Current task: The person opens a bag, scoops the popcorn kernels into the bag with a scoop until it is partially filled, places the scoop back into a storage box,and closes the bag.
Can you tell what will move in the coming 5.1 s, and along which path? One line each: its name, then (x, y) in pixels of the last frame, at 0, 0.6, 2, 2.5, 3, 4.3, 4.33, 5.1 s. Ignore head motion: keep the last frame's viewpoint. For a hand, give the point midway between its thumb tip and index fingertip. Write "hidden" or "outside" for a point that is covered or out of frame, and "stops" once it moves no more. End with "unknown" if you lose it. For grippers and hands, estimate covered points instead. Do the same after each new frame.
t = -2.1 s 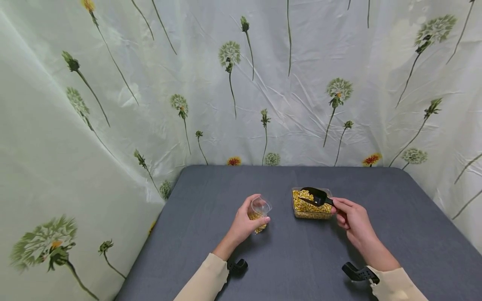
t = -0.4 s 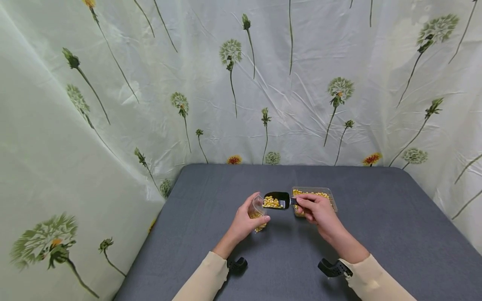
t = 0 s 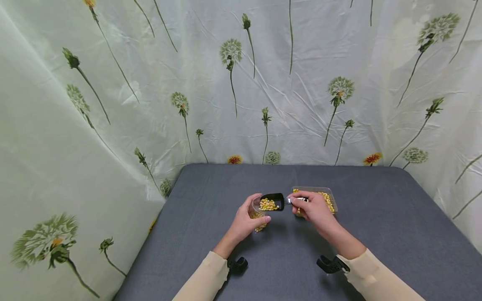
black plastic scoop: (276, 201) (272, 202) (306, 189) (315, 195) (326, 198) (315, 197) (315, 197) (324, 199)
right hand: (287, 200) (281, 200) (320, 189) (328, 194) (338, 195) (322, 196) (323, 196) (337, 200)

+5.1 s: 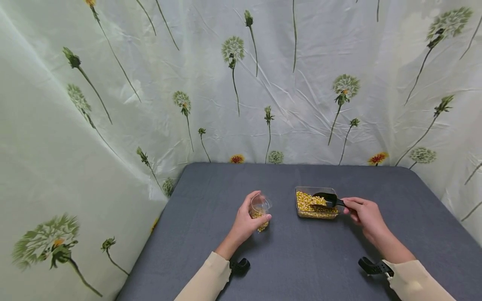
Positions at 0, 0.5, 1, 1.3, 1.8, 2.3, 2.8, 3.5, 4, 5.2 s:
black plastic scoop: (328, 200) (330, 199) (327, 197) (325, 197) (314, 197) (298, 196) (285, 198) (276, 199) (271, 200) (289, 195)
right hand: (341, 201) (345, 201) (342, 199) (340, 199) (328, 198) (312, 197) (299, 197) (289, 197) (281, 198) (302, 194)

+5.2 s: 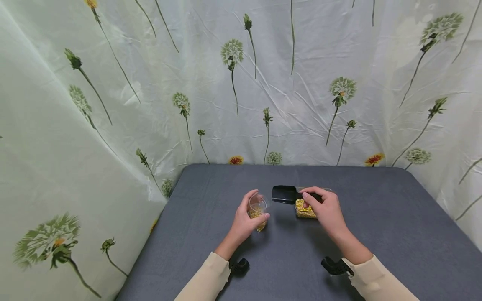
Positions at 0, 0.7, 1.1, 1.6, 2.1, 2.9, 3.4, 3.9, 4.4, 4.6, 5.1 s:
black plastic scoop: (288, 195) (319, 197) (334, 197) (328, 197) (327, 200) (325, 201) (328, 202) (329, 200) (325, 197) (323, 196) (313, 195)
right hand: (300, 194) (330, 195) (341, 193) (333, 195) (335, 197) (335, 201) (342, 204) (344, 203) (340, 200) (338, 199) (327, 197)

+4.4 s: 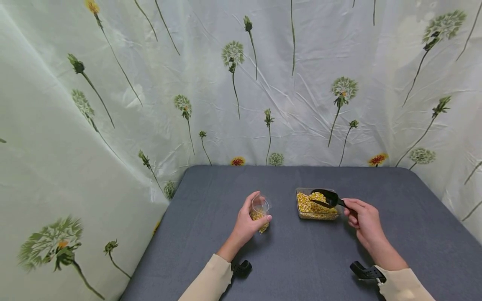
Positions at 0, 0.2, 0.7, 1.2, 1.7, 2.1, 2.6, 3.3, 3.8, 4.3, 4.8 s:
black plastic scoop: (328, 198) (325, 197) (315, 196) (298, 196) (284, 198) (278, 200) (273, 201) (270, 201) (269, 200) (268, 200) (290, 193)
right hand: (342, 201) (340, 200) (329, 198) (313, 196) (299, 198) (292, 199) (285, 198) (280, 199) (276, 200) (275, 202) (301, 193)

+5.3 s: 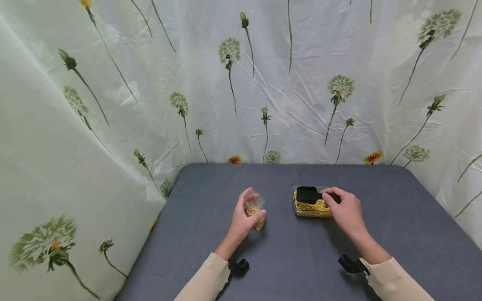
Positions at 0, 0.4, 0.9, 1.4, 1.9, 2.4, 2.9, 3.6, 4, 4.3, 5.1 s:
black plastic scoop: (310, 195) (321, 199) (323, 202) (315, 200) (313, 200) (317, 199) (320, 199) (318, 196) (309, 195) (301, 194) (279, 195)
right hand: (321, 195) (332, 198) (333, 199) (322, 200) (320, 201) (329, 202) (333, 203) (331, 199) (323, 197) (314, 196) (293, 195)

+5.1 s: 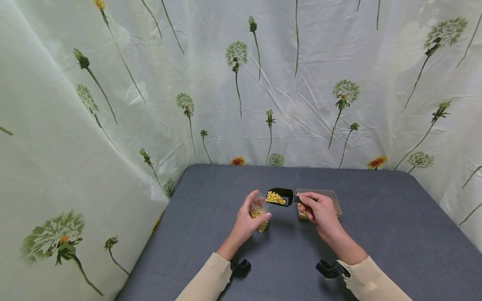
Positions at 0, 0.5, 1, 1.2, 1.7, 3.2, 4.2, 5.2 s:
black plastic scoop: (283, 197) (275, 200) (271, 200) (271, 200) (270, 200) (270, 200) (311, 194) (316, 197)
right hand: (297, 198) (288, 199) (284, 199) (282, 199) (281, 200) (278, 204) (323, 194) (325, 192)

